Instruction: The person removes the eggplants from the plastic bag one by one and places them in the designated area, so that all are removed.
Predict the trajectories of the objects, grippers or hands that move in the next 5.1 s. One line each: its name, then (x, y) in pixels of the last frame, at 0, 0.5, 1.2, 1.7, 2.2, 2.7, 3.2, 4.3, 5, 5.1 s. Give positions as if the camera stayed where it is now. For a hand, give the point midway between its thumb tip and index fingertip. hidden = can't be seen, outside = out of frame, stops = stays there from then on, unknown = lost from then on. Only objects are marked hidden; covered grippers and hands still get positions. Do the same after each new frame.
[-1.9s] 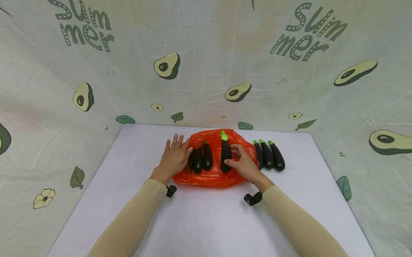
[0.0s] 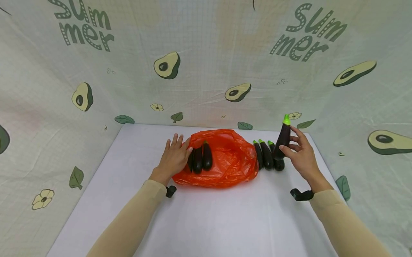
dark purple eggplant with green stem: (283, 138) (289, 143) (292, 150) (289, 153) (288, 155) stops
right hand: (290, 136) (296, 139) (297, 147) (293, 151) (292, 153) (292, 153) (293, 153) (295, 151) (281, 141) (276, 141)

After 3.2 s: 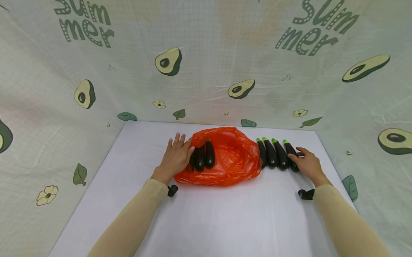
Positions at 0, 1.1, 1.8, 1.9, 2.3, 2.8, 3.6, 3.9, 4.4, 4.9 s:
dark purple eggplant with green stem: (209, 154) (209, 154) (209, 154) (209, 154) (209, 154) (209, 154) (214, 153) (219, 153) (222, 149) (229, 149)
right hand: (298, 151) (300, 149) (285, 139) (280, 139) (253, 140) (217, 145) (217, 152) (224, 153) (226, 152) (231, 148)

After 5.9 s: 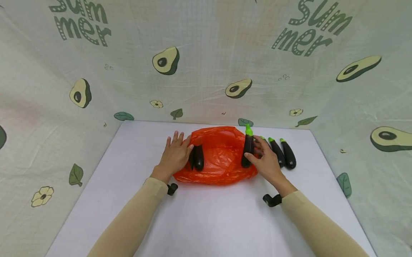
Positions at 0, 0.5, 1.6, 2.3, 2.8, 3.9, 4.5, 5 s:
dark purple eggplant with green stem: (248, 147) (263, 154) (270, 181) (271, 185) stops
right hand: (253, 145) (269, 152) (274, 178) (273, 180) (273, 180) (272, 170) (242, 150) (209, 147)

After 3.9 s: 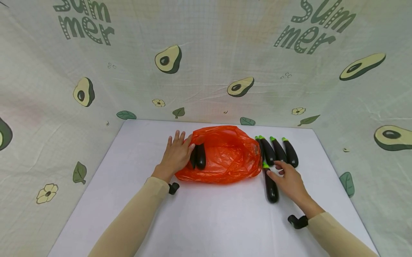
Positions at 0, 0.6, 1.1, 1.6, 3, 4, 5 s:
dark purple eggplant with green stem: (201, 156) (201, 156) (201, 156) (202, 153) (223, 151) (231, 147) (266, 154)
right hand: (274, 169) (244, 148) (211, 146) (203, 150) (224, 153) (235, 145) (273, 150)

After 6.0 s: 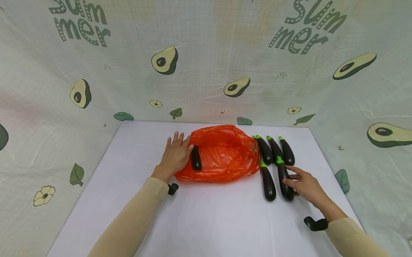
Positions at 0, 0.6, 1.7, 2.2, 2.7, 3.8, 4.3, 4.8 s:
right hand: (289, 176) (286, 178) (286, 178) (279, 164) (262, 147) (212, 147) (196, 149) (203, 151)

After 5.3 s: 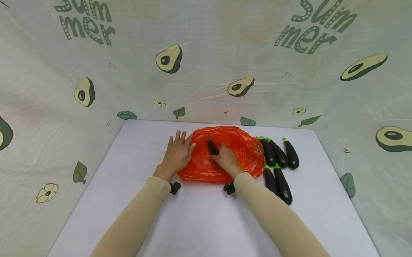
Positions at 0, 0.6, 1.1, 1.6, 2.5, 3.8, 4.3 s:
dark purple eggplant with green stem: (214, 150) (218, 152) (229, 151) (238, 148) (263, 151) (299, 183) (298, 186)
right hand: (216, 151) (221, 156) (231, 153) (242, 146) (270, 148) (304, 178) (302, 182)

